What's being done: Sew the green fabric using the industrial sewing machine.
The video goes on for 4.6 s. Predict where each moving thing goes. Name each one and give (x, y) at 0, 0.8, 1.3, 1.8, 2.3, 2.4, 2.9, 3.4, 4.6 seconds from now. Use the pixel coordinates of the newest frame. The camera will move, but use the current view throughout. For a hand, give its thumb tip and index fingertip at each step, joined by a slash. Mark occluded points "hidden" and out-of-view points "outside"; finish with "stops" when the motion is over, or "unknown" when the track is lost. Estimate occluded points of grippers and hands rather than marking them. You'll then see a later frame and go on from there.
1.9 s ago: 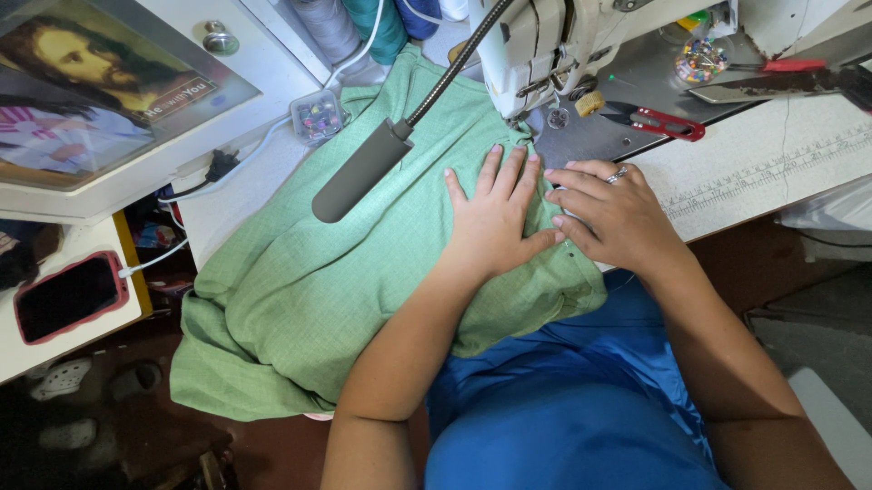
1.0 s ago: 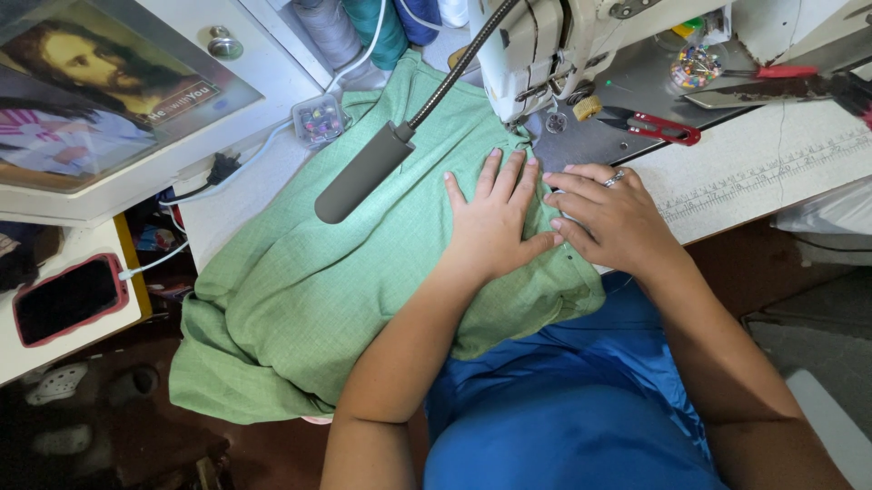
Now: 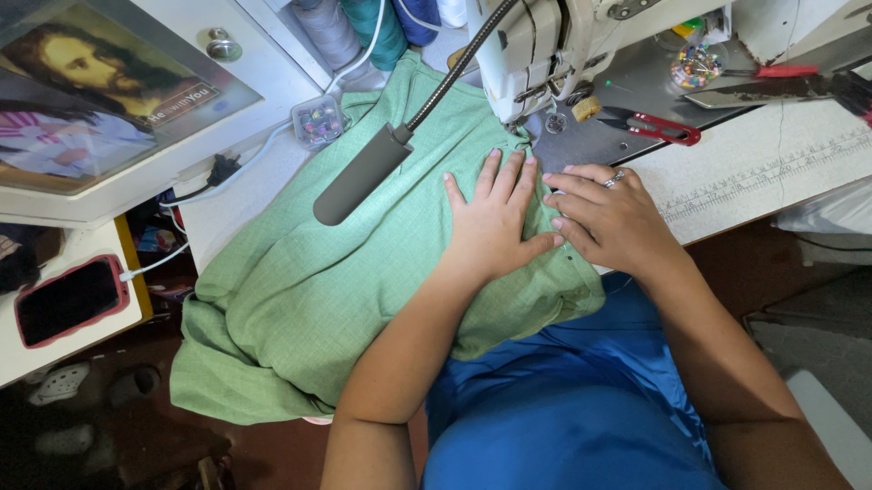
green fabric garment: (383, 253) (383, 254) (383, 253) (369, 244) (372, 245) (373, 245) (371, 241) (370, 243) (373, 235)
left hand: (556, 241)/(533, 161) (557, 242)/(533, 164) (556, 243)/(537, 168) (556, 263)/(544, 183) (555, 271)/(545, 189) (554, 272)/(545, 188) (536, 231)/(538, 182) (550, 224)/(535, 186) (554, 226)/(538, 187)
right hand: (553, 220)/(550, 205) (555, 222)/(550, 204) (553, 221)/(550, 209) (557, 244)/(552, 225) (554, 252)/(560, 244) (555, 251)/(562, 244) (555, 248)/(557, 238) (555, 247)/(560, 242) (525, 131)/(525, 121)

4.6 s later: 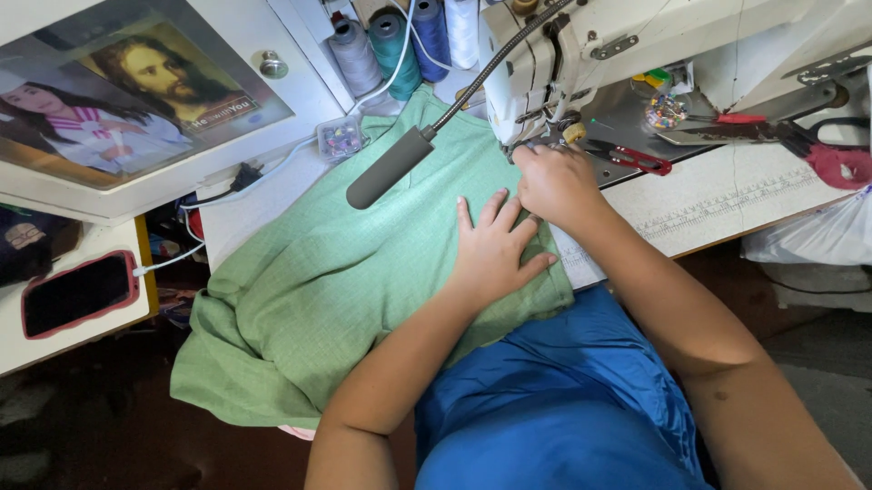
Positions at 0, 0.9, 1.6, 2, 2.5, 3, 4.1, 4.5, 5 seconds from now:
green fabric garment: (381, 260) (384, 266) (391, 264) (391, 266) (397, 270) (397, 274) (389, 268) (385, 259) (388, 252)
red thread snips: (629, 157) (629, 157) (629, 157) (629, 157) (629, 157) (629, 157) (616, 159) (590, 159) (557, 159)
left hand: (551, 258)/(537, 223) (551, 272)/(537, 227) (551, 268)/(530, 198) (554, 264)/(533, 195) (552, 262)/(533, 194) (548, 249)/(531, 195) (555, 264)/(539, 193) (551, 258)/(539, 186) (549, 257)/(536, 185)
right hand: (524, 174)/(524, 165) (535, 199)/(522, 179) (568, 291)/(558, 276) (561, 328)/(568, 295) (571, 342)/(578, 348) (570, 351)/(580, 360) (630, 177)/(619, 167) (635, 148)/(627, 141) (553, 175)/(573, 157)

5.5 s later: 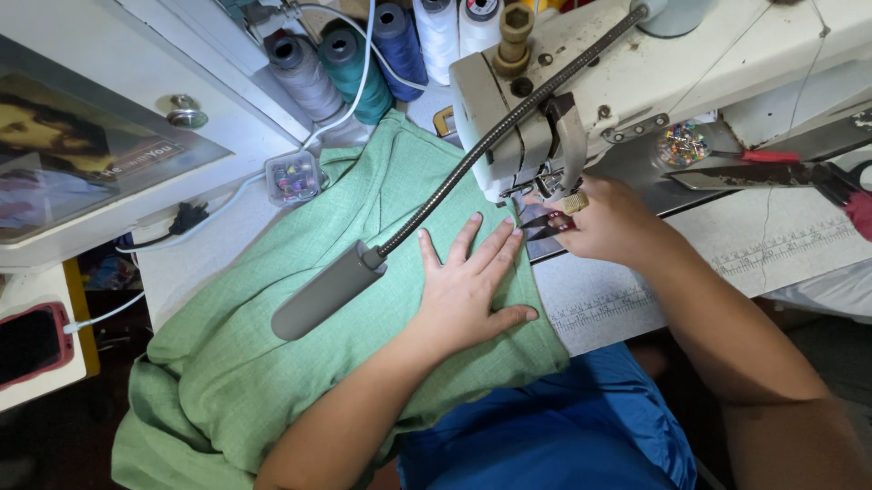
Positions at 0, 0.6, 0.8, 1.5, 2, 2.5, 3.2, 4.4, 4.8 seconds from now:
red thread snips: (548, 225) (525, 220) (524, 223) (547, 209) (543, 204) (548, 214) (540, 215) (535, 199) (529, 202)
right hand: (539, 228)/(550, 206) (529, 221)/(519, 205) (529, 223)/(517, 208) (546, 225)/(576, 193) (556, 213)/(577, 189) (552, 227)/(556, 209) (545, 223)/(537, 204) (538, 210)/(550, 192) (537, 209)/(536, 194)

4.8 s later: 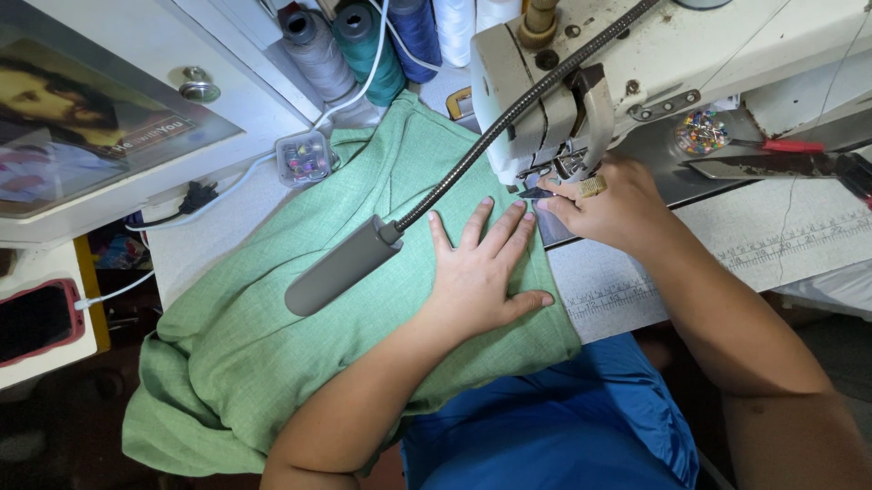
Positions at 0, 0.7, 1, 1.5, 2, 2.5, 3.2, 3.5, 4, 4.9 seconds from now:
red thread snips: (540, 193) (537, 196) (549, 186) (592, 164) (640, 140) stops
green-headed sewing pin: hidden hidden hidden hidden (581, 202) (555, 152) (537, 156) (537, 156) (534, 157) hidden
right hand: (547, 200)/(547, 185) (546, 203)/(540, 183) (560, 195)/(570, 187) (617, 165)/(624, 128) (592, 217)/(592, 210) (552, 180)/(555, 169) (534, 166)/(544, 161) (536, 161)/(543, 162) (534, 167)/(541, 158) (529, 175)/(530, 171)

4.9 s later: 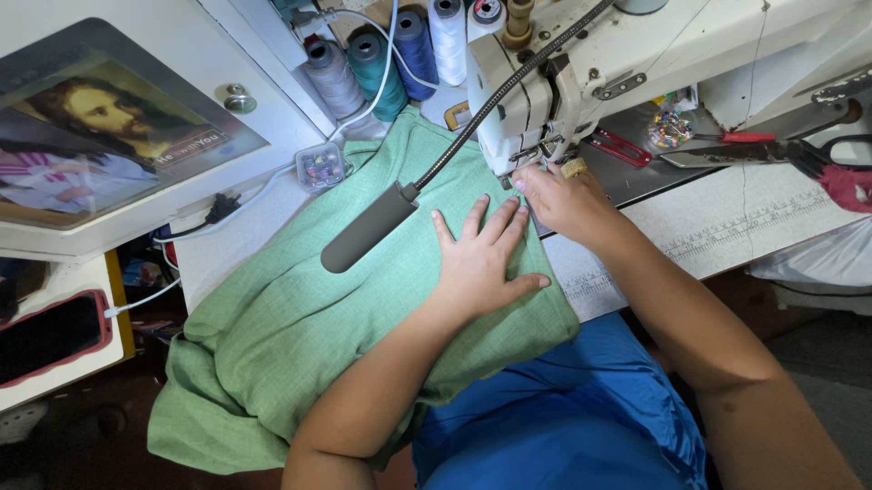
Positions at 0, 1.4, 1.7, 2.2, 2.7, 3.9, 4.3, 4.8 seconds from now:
right hand: (521, 185)/(522, 182) (519, 190)/(516, 183) (523, 193)/(514, 184) (522, 203)/(527, 199) (528, 205)/(531, 203) (526, 196)/(526, 192) stops

